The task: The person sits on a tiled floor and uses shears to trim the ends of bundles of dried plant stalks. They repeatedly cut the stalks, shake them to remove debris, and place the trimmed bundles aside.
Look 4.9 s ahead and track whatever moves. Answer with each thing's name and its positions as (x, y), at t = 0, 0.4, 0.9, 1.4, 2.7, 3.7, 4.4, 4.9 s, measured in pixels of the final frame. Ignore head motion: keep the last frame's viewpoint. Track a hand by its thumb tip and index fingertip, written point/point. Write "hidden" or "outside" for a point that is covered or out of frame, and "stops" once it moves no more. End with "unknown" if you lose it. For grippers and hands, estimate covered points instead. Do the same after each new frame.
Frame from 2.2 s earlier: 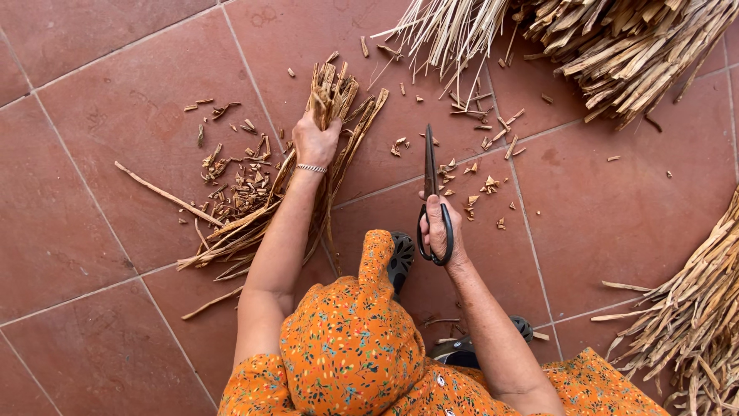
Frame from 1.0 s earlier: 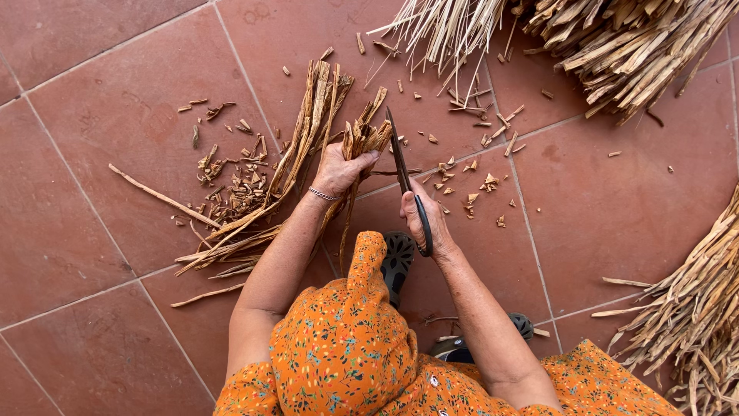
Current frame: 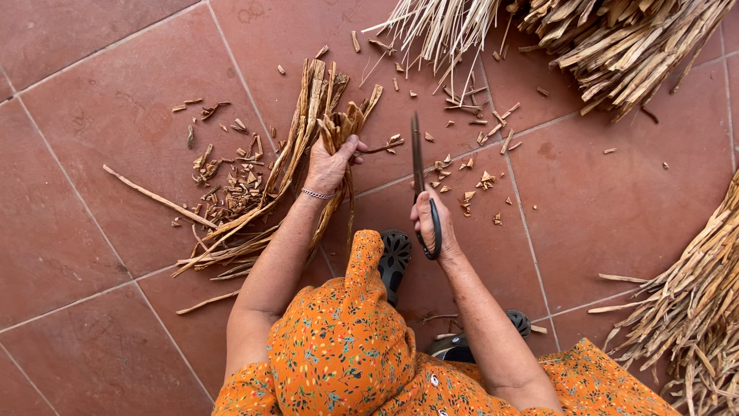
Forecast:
black-handled metal shears: (420, 191) (414, 191) (409, 192) (408, 193) (415, 193) (413, 192) (410, 178) (423, 163)
bundle of dried brown stalks: (329, 173) (339, 182) (342, 183) (344, 184) (325, 164) (341, 185) (335, 188) (338, 195)
left hand: (353, 138)/(355, 135) (370, 158)/(369, 149) (375, 160)/(375, 156) (377, 160)/(376, 161) (356, 129)/(349, 121) (371, 157)/(371, 153) (356, 156)/(354, 154) (360, 166)/(359, 164)
right hand: (422, 193)/(413, 183) (417, 194)/(404, 188) (413, 200)/(406, 182) (411, 202)/(408, 182) (413, 195)/(405, 191) (412, 193)/(403, 191) (390, 190)/(399, 173) (396, 184)/(407, 158)

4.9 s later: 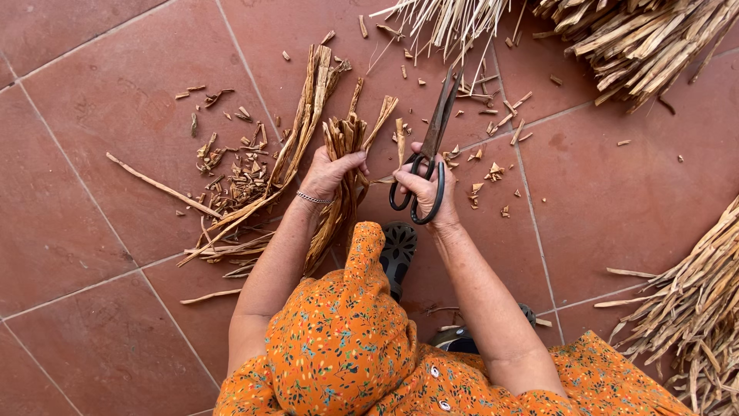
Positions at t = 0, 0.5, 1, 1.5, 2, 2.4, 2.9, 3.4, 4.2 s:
black-handled metal shears: (430, 154) (421, 169) (423, 185) (424, 186) (414, 183) (412, 183) (426, 185) (417, 188) (421, 179)
bundle of dried brown stalks: (342, 185) (324, 175) (328, 163) (340, 163) (350, 186) (352, 187) (331, 173) (300, 146) (342, 184)
left hand: (365, 156)/(364, 153) (346, 137)/(344, 131) (377, 132)/(346, 106) (375, 126)/(366, 122) (383, 154)/(381, 151) (386, 155)/(383, 152) (358, 140)/(352, 130) (325, 101)/(312, 96) (374, 168)/(373, 162)
right hand: (401, 174)/(414, 148) (397, 184)/(411, 160) (402, 200)/(413, 179) (404, 201)/(414, 181) (413, 195)/(408, 175) (409, 195)/(408, 178) (428, 186)/(413, 186) (415, 192)/(406, 187) (416, 188)/(417, 170)

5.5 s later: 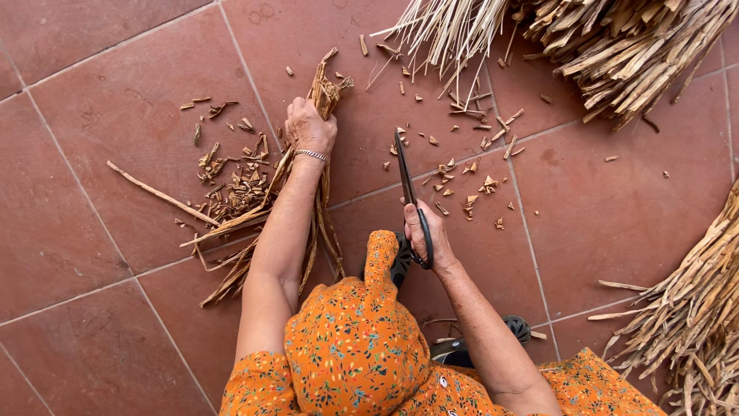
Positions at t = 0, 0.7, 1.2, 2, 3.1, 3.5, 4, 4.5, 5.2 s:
black-handled metal shears: (411, 201) (413, 196) (429, 194) (416, 199) (407, 199) (409, 202) (412, 202) (412, 193) (422, 192)
bundle of dried brown stalks: (305, 162) (350, 201) (336, 195) (309, 166) (353, 202) (353, 205) (306, 176) (320, 185) (347, 207)
left hand: (330, 115)/(318, 107) (381, 170)/(380, 164) (359, 158)/(352, 146) (319, 102)/(316, 102) (382, 166)/(381, 166) (380, 170)/(379, 169) (303, 114)/(293, 112) (336, 133)/(336, 126) (371, 182)/(371, 165)
right hand: (408, 206)/(402, 204) (413, 202)/(405, 191) (431, 196)/(417, 195) (414, 203)/(406, 200) (406, 209)/(408, 189) (410, 207)/(403, 203) (410, 204)/(401, 205) (413, 203)/(407, 186) (420, 198)/(413, 184)

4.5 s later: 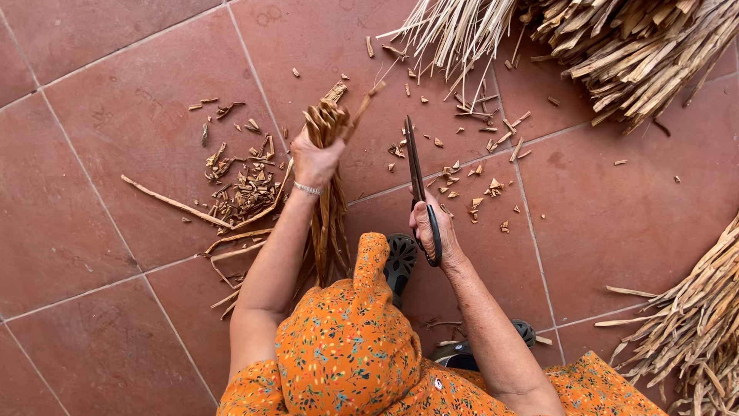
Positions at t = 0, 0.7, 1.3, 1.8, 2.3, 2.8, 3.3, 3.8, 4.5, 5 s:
black-handled metal shears: (419, 194) (429, 193) (411, 198) (413, 197) (423, 198) (426, 203) (413, 200) (416, 199) (426, 196) (432, 184)
bundle of dried brown stalks: (327, 185) (353, 207) (368, 202) (366, 203) (354, 200) (324, 168) (354, 197) (362, 200) (351, 192) (415, 156)
left hand: (343, 133)/(343, 126) (378, 182)/(378, 165) (391, 173)/(391, 166) (389, 174)/(387, 172) (376, 167)/(370, 167) (337, 104)/(320, 98) (375, 155)/(376, 149) (382, 162)/(380, 155) (379, 151)/(379, 143) unknown
right hand: (419, 204)/(415, 187) (427, 199)/(420, 185) (411, 207)/(410, 188) (414, 208)/(412, 186) (422, 202)/(412, 200) (426, 204)/(417, 202) (418, 211)/(409, 190) (415, 209)/(413, 189) (415, 209)/(432, 192) (433, 213)/(447, 188)

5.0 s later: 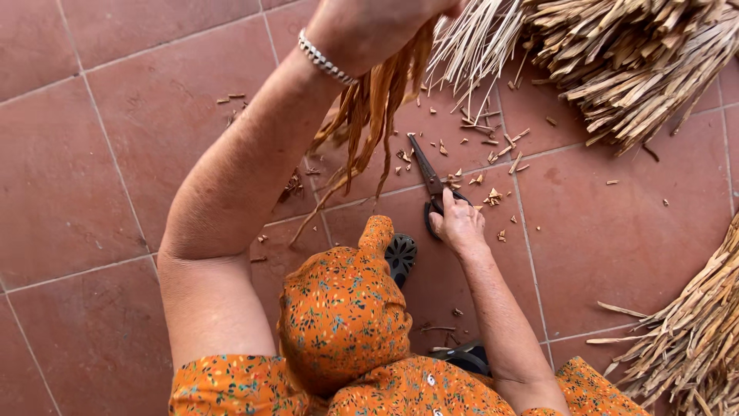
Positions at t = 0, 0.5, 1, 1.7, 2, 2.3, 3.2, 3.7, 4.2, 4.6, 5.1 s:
black-handled metal shears: (434, 187) (435, 191) (435, 191) (435, 191) (435, 191) (435, 191) (447, 184) (436, 184) (443, 182) (438, 182) (452, 182)
bundle of dried brown stalks: (421, 147) (549, 71) (423, 72) (421, 173) (418, 169) (378, 160) (364, 144) (368, 152) (372, 154) (378, 159) (363, 148)
right hand: (434, 216)/(448, 193) (501, 159)/(598, 19) (470, 171)/(467, 137) (455, 173)/(455, 177) (448, 168)/(448, 161) (469, 172)/(485, 155) (440, 199)/(442, 178) (429, 199)/(435, 177) (433, 201)/(447, 170) (427, 199)/(440, 173) (468, 201)/(438, 172)

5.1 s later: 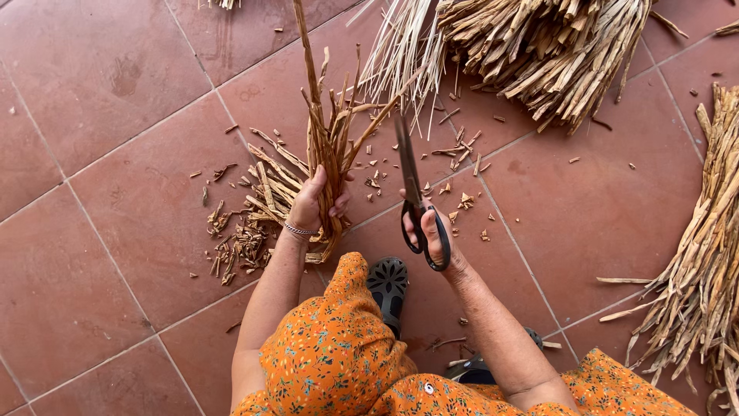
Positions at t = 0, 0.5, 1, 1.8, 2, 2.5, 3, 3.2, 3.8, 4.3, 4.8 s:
black-handled metal shears: (416, 199) (420, 193) (427, 197) (443, 187) (437, 191) (453, 181) (483, 179) (488, 180) (441, 189) (453, 194) (470, 187)
bundle of dried brown stalks: (327, 187) (336, 194) (336, 190) (348, 192) (350, 192) (345, 198) (353, 202) (348, 198) (353, 198) (368, 196) (372, 208)
left hand: (319, 164)/(350, 177) (336, 179)/(360, 199) (338, 170)/(359, 186) (350, 182)/(360, 202) (353, 183)/(361, 203) (347, 193)/(354, 207) (365, 203)/(359, 213) (368, 196)/(367, 198) (370, 193)/(369, 204) (379, 192)/(383, 188) (394, 206)/(390, 186)
right hand: (431, 214)/(403, 192) (439, 202)/(404, 193) (434, 226)/(422, 182) (439, 210)/(444, 173) (431, 212)/(435, 182) (467, 196)/(443, 172) (488, 185)/(467, 176) (485, 203)/(475, 173) (428, 215)/(449, 175) (448, 205)/(444, 187) (484, 202)/(465, 174)

